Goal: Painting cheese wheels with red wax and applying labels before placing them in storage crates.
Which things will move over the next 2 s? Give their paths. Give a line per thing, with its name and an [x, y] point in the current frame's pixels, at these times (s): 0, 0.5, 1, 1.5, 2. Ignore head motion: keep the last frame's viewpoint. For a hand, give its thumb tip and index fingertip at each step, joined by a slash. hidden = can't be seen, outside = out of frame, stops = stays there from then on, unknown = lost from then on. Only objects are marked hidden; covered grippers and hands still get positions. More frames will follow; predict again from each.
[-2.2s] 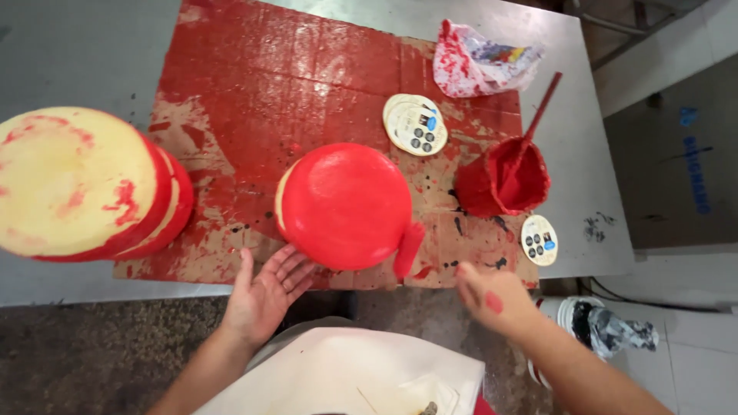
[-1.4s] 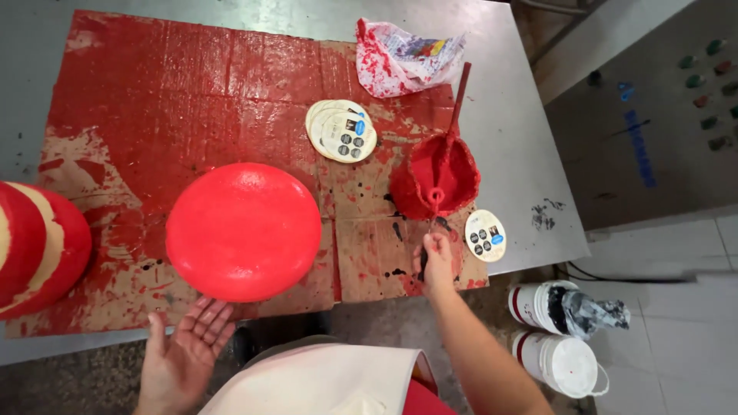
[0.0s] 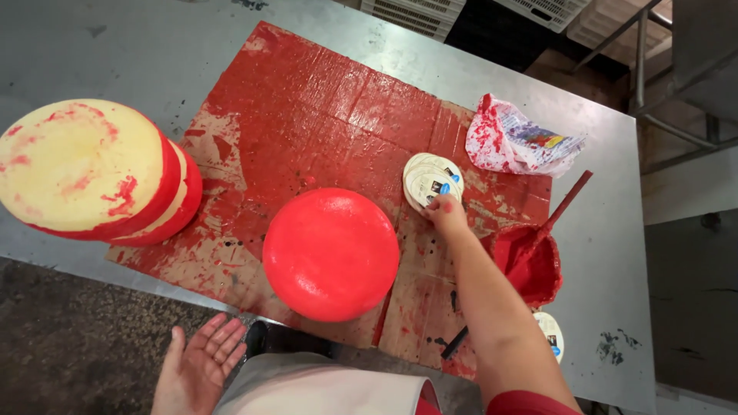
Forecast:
round cheese label: [436, 187] [431, 192] [329, 249] [328, 254] [319, 256]
left hand: [173, 327]/[224, 316] [167, 337]/[218, 325] [167, 329]/[219, 316] [159, 335]/[211, 323] [166, 330]/[217, 319]
right hand: [424, 212]/[430, 213] [449, 187]/[454, 191] [376, 270]/[371, 263] [378, 285]/[365, 275] [320, 270]/[305, 259]

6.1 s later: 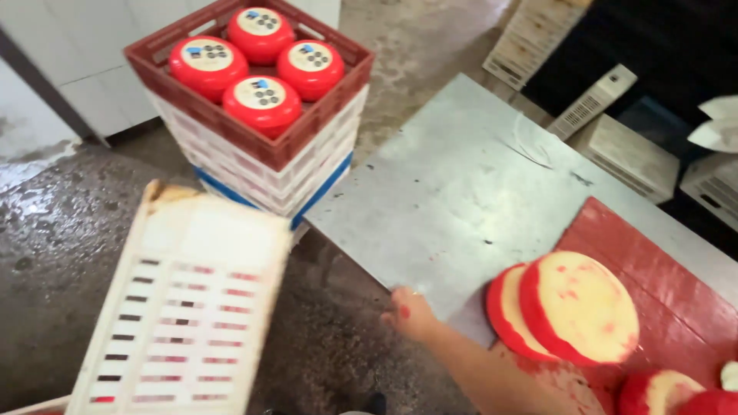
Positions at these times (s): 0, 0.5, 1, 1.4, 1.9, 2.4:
white red-stained plastic crate: hidden [350, 267] [367, 231] [383, 190] [392, 189] hidden
right hand: [384, 317]/[396, 304] [519, 393]/[532, 338] unknown

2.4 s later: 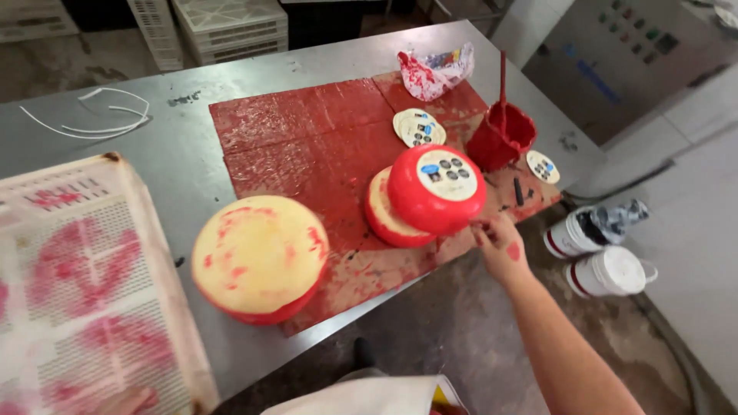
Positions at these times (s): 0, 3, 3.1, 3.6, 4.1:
red waxed cheese wheel: [437, 188] [306, 201] [256, 238] [38, 383] [103, 374]
round cheese label: [446, 175] [321, 198] [264, 234] [30, 384] [93, 373]
right hand: [474, 230]/[471, 224] [344, 124]/[322, 160] [279, 142]/[264, 179] [30, 275]/[62, 295] [116, 292]/[144, 306]

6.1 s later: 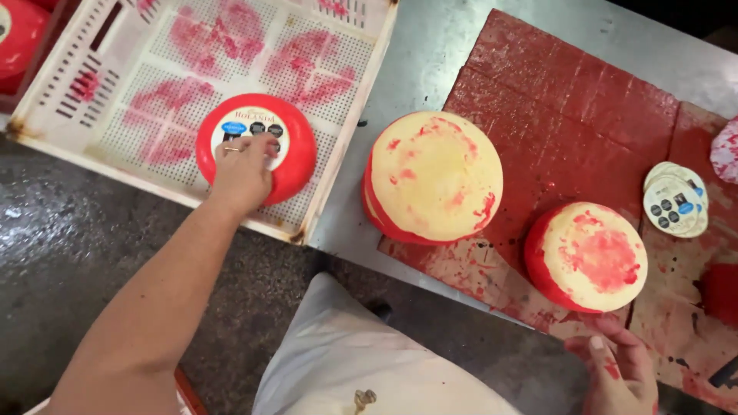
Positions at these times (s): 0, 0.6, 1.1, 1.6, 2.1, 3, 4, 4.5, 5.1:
small paint roller: [728, 370] [728, 370] [728, 370] [728, 370] [728, 370] outside outside outside outside
partly waxed yellow cheese wheel: [436, 176] [436, 176] [426, 183] [540, 234] [611, 260] [657, 268] stops
left hand: [258, 170]/[274, 142] [206, 179]/[198, 145] [385, 154]/[371, 146] [501, 220]/[484, 182] [581, 255]/[551, 228] [671, 282]/[656, 245] [675, 280]/[668, 248] [668, 291]/[651, 258] outside
right hand: [595, 338]/[604, 324] [539, 277]/[545, 265] [477, 199]/[486, 205] [596, 273]/[597, 252] [728, 321]/[730, 308] outside outside outside outside

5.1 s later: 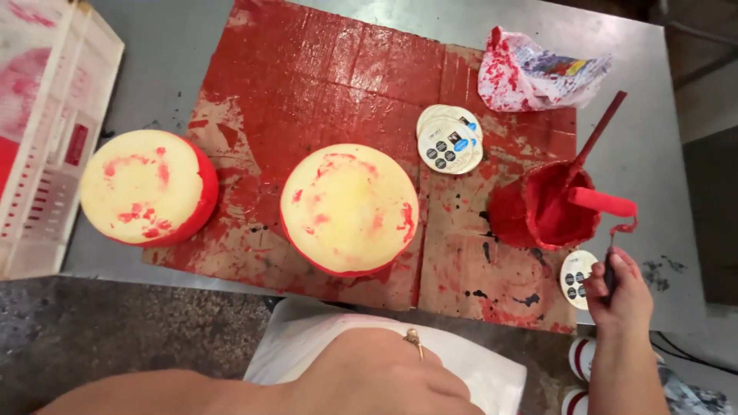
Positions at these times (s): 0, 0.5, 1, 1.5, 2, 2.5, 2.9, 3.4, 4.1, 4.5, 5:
small paint roller: [617, 219] [547, 219] [368, 177] [390, 164] [425, 195] [421, 251] [406, 183] [364, 166] [408, 223] [394, 167] [419, 191]
partly waxed yellow cheese wheel: [349, 209] [349, 209] [349, 209] [345, 209] [346, 211] [348, 209] [340, 212] [334, 220] [332, 220] [347, 216] [346, 218]
left hand: [437, 409]/outside [309, 240]/[295, 252] [299, 267]/[269, 217] [305, 222]/[277, 189] [309, 172]/[291, 172] [334, 169]/[313, 186] [317, 182]/[299, 213] [285, 226]/[285, 227] [286, 224]/[304, 228] [309, 237]/[328, 237] [307, 242]/[331, 242]
right hand: [610, 257]/[613, 252] [571, 263]/[561, 248] [403, 209]/[394, 193] [432, 187]/[419, 180] [459, 223]/[447, 216] [456, 282]/[449, 275] [430, 220]/[423, 208] [401, 195]/[392, 193] [440, 271]/[429, 250] [428, 200]/[415, 192] [444, 229]/[434, 216]

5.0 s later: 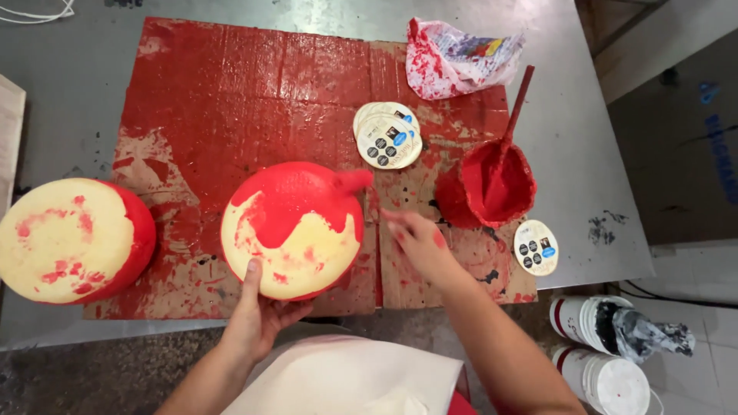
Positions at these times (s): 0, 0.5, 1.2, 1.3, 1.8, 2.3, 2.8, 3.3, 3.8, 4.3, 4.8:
small paint roller: [364, 190] [382, 228] [317, 195] [338, 238] [373, 246] [383, 238] [349, 209] [307, 207] [343, 282] [363, 279] [405, 263]
left hand: [252, 264]/[283, 258] [225, 289]/[255, 292] [222, 297]/[233, 295] [221, 297]/[231, 296] [212, 295]/[224, 298] [224, 291]/[235, 291] [220, 299]/[229, 299] [200, 300]/[215, 304] [192, 289]/[208, 295] [196, 215]/[221, 223] [231, 156]/[259, 183]
right hand: [393, 224]/[383, 212] [409, 270]/[401, 254] [335, 244]/[339, 218] [360, 283]/[358, 262] [387, 303]/[373, 278] [385, 289]/[387, 272] [353, 254]/[363, 240] [317, 244]/[322, 230] [362, 340]/[361, 320] [366, 326]/[360, 324] [380, 304]/[391, 291]

